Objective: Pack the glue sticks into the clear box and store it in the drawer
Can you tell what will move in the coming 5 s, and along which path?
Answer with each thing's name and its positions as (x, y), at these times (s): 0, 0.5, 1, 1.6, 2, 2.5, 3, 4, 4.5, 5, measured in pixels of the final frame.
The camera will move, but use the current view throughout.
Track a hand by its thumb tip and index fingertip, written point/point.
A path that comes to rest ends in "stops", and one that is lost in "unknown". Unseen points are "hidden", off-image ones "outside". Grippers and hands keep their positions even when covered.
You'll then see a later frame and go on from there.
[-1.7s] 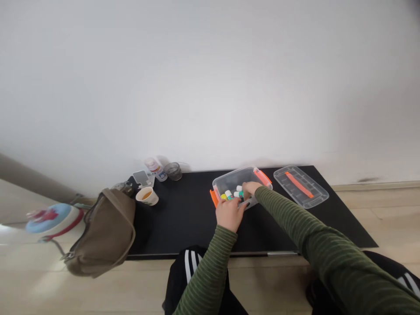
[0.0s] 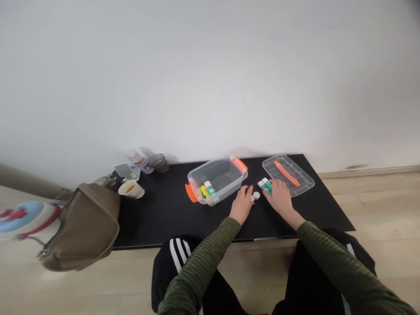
yellow glue stick: (205, 191) (205, 191) (220, 198) (246, 212) (258, 209) (274, 183) (270, 187) (268, 193) stops
green and white glue stick: (210, 188) hidden hidden (246, 205) (258, 201) (277, 179) (272, 182) stops
left hand: (252, 202)/(254, 187) (186, 184)/(183, 174) (196, 187)/(193, 174) (241, 201)/(239, 198) (244, 199)/(243, 198) (257, 215)/(257, 208) (251, 207)/(252, 196) (253, 217)/(256, 206) (216, 223)/(237, 262) unknown
right hand: (266, 189)/(269, 182) (207, 192)/(207, 188) unknown

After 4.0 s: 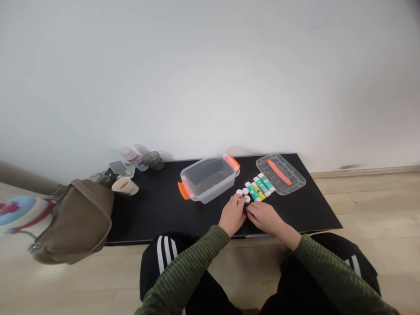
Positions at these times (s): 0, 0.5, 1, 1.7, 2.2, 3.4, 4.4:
yellow glue stick: (259, 192) (259, 192) (259, 192) (259, 192) (255, 189) (249, 196) (248, 199)
small yellow cap: (240, 202) (240, 203) (240, 203) (241, 198) (238, 198) (233, 189) (234, 193)
left hand: (243, 214)/(247, 203) (196, 217)/(216, 255) unknown
right hand: (249, 213)/(247, 214) (341, 277)/(289, 278) (265, 188)/(268, 217) (266, 191)/(263, 192) (257, 193)/(261, 197) (251, 200)/(249, 195) (249, 203)/(247, 198)

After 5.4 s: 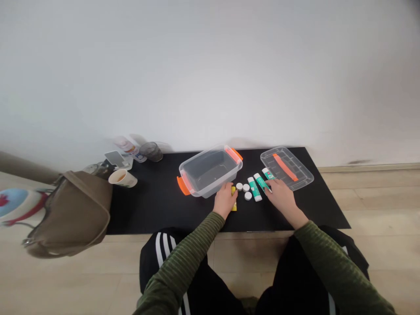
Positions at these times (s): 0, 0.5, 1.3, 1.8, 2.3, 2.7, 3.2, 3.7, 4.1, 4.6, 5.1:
green and white glue stick: (261, 182) (260, 182) (261, 180) (249, 190) (251, 192) (248, 193) (247, 200) stops
small white cap: (248, 195) (248, 195) (248, 198) (234, 183) (236, 186) (237, 187) (239, 191) (243, 195) (242, 192) stops
left hand: (235, 191)/(234, 185) (246, 196)/(245, 191) (249, 202)/(248, 196) (233, 184)/(234, 181) (235, 186)/(234, 182) (237, 188)/(236, 183) (240, 191)/(241, 187) (237, 191)/(245, 183) (238, 188)/(242, 181) (236, 191)/(236, 186) (235, 184)/(235, 181)
right hand: (267, 188)/(265, 185) (263, 188)/(265, 185) (264, 186)/(264, 182) (255, 197)/(251, 189) (256, 197)/(252, 189) (255, 200)/(250, 191) (251, 204)/(247, 202) (250, 209)/(253, 208) (246, 207)/(251, 203) (258, 189)/(261, 186) (257, 191)/(257, 188)

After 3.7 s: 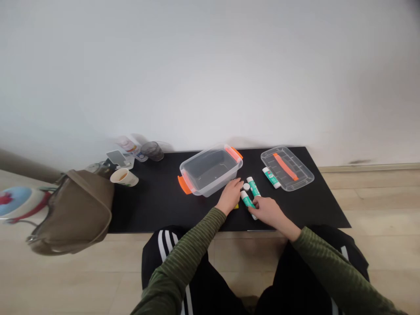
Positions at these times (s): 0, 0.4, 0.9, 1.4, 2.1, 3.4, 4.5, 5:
green and white glue stick: (272, 178) (272, 178) (272, 178) (272, 178) (272, 178) (272, 178) (268, 178) (258, 183)
green and white glue stick: (253, 187) (253, 187) (257, 184) (255, 183) (254, 191) (263, 188) (249, 196) (249, 196)
small white cap: (246, 186) (246, 186) (246, 186) (246, 186) hidden (248, 185) (243, 184) (238, 182)
small white cap: hidden (240, 183) (236, 186) (236, 183) (240, 184) (258, 181) (245, 186) (245, 186)
left hand: (238, 190)/(245, 183) (238, 187)/(242, 180) (237, 190)/(237, 185) (235, 183)/(235, 180) (236, 185)/(237, 180) (248, 190)/(251, 184) (246, 189)/(244, 181) (236, 182)/(238, 181)
right hand: (250, 208)/(254, 207) (246, 206)/(251, 203) (258, 188)/(261, 186) (258, 190)/(257, 187) (257, 194)/(252, 187) (264, 194)/(264, 192) (267, 184)/(270, 181) (260, 189)/(259, 183)

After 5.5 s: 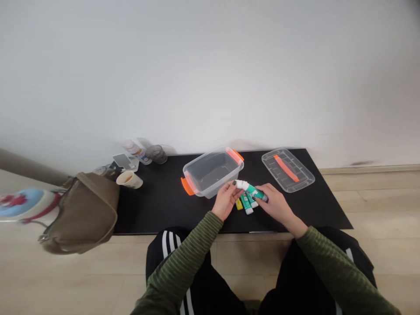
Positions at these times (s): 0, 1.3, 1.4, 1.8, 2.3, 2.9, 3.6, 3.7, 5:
clear plastic box with orange latches: (213, 172) (213, 172) (213, 172) (216, 172) (221, 179) (222, 181) stops
green and white glue stick: (255, 192) (250, 198) (249, 196) (251, 188) (208, 181) (200, 186) (200, 189) stops
green and white glue stick: (252, 200) (252, 200) (252, 200) (252, 200) (252, 200) (252, 200) (251, 191) (253, 190) (212, 182)
small white cap: (239, 184) (244, 187) (242, 186) (249, 176) (207, 173) (199, 178) stops
small white cap: (246, 188) (246, 188) (246, 188) (246, 188) (246, 188) (246, 188) (246, 184) (249, 184) (209, 175)
left hand: (237, 183)/(238, 183) (239, 188)/(240, 181) (218, 177)/(216, 169) (195, 170)/(193, 169) (195, 180)/(194, 172) (197, 184)/(195, 176) stops
right hand: (257, 197)/(254, 189) (253, 207)/(248, 201) (253, 204)/(247, 200) (254, 195)/(251, 190) (211, 189)/(214, 184) (209, 191)/(207, 190) (252, 195)/(254, 193) (254, 195)/(256, 193) (214, 187)/(216, 186)

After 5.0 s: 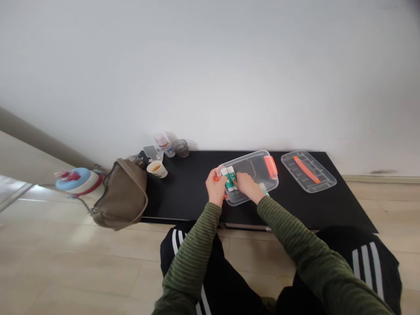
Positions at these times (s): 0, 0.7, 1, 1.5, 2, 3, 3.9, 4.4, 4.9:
yellow glue stick: (260, 195) (260, 195) (260, 195) (260, 195) (260, 195) (260, 195) (258, 192) (278, 193) (261, 173)
green and white glue stick: (262, 189) (262, 189) (267, 195) (270, 192) (277, 180) (241, 175) (245, 173) (240, 176) (243, 178)
small yellow cap: (256, 186) (256, 186) (256, 186) (256, 186) (256, 186) hidden (256, 187) (278, 186) (261, 165)
small white cap: (261, 186) (261, 186) (263, 186) (268, 185) (278, 169) (238, 166) (241, 165) (237, 168) (240, 169)
right hand: (235, 181)/(237, 181) (289, 186)/(287, 184) (270, 196)/(271, 194) (270, 198)/(272, 196) (274, 185)/(278, 179) (249, 176)/(245, 174) (258, 195)/(262, 192) (278, 195)/(280, 195) (262, 180)/(262, 175)

